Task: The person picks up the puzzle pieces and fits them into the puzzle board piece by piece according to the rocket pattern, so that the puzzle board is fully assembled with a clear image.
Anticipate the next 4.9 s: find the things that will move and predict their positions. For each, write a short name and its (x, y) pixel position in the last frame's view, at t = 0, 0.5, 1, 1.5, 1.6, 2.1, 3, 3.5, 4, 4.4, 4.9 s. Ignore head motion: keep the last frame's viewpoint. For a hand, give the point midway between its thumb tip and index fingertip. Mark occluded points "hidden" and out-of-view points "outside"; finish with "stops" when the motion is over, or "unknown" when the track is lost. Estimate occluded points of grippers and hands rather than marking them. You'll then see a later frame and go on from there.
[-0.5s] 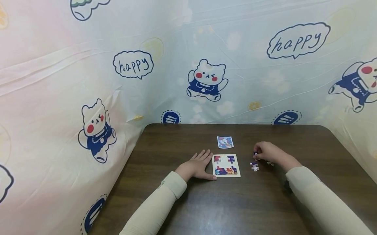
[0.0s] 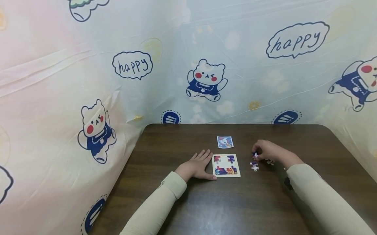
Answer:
pink and purple jigsaw piece: (256, 156) (255, 155) (254, 155) (252, 155) (252, 155) (245, 155) (226, 157) stops
right hand: (249, 156) (250, 155) (249, 155) (248, 156) (247, 155) (240, 155) (221, 159) (218, 159) stops

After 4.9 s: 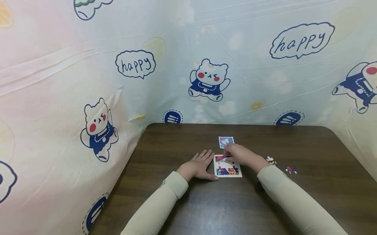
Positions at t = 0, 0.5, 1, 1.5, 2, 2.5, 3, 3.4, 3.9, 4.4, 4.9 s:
purple and white jigsaw piece: (256, 168) (256, 168) (256, 168) (256, 168) (256, 167) (253, 167) (251, 166) (252, 165) (251, 165) (244, 161) (230, 162)
right hand: (219, 160) (220, 161) (221, 158) (237, 157) (247, 166) (247, 168) (246, 166) (247, 166) (247, 166) (239, 162) (223, 163)

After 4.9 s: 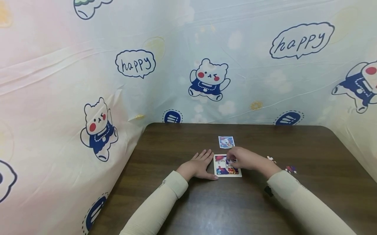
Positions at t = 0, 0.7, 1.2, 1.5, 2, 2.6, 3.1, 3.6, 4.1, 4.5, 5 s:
purple and white jigsaw piece: (230, 162) (222, 163) stops
right hand: (223, 163) (214, 164) (212, 165) (212, 165) (212, 165) (213, 165) (214, 167) (215, 167) (227, 164) (242, 162) (256, 162)

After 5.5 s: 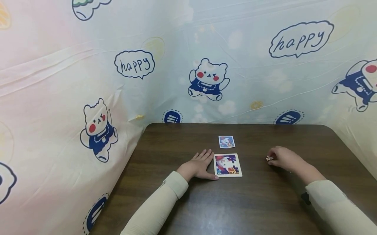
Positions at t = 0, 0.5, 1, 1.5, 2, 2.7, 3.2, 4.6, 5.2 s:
mostly white jigsaw piece: (269, 159) (266, 158) (263, 159) (262, 159) (262, 160) (261, 160) (259, 160) (229, 163) (227, 163)
right hand: (264, 161) (262, 162) (259, 161) (259, 161) (257, 162) (257, 162) (254, 161) (224, 164) (221, 165)

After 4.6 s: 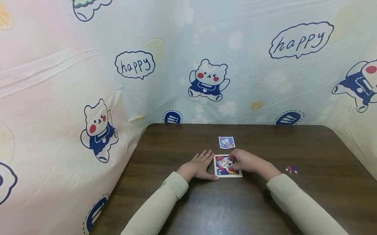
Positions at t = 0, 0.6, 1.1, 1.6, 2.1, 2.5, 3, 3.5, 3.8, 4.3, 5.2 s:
right hand: (224, 165) (221, 166) (221, 166) (221, 165) (220, 166) (220, 166) (224, 166) (237, 166) (248, 167) (268, 171) (285, 174)

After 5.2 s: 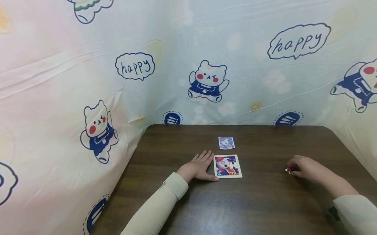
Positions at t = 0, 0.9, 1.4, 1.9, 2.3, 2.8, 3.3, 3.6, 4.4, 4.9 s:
red and blue jigsaw piece: (290, 170) (286, 170) (285, 169) (274, 166) (260, 164) (243, 164) (233, 164) stops
right hand: (285, 173) (282, 172) (281, 172) (269, 168) (256, 166) (237, 165) (225, 166) stops

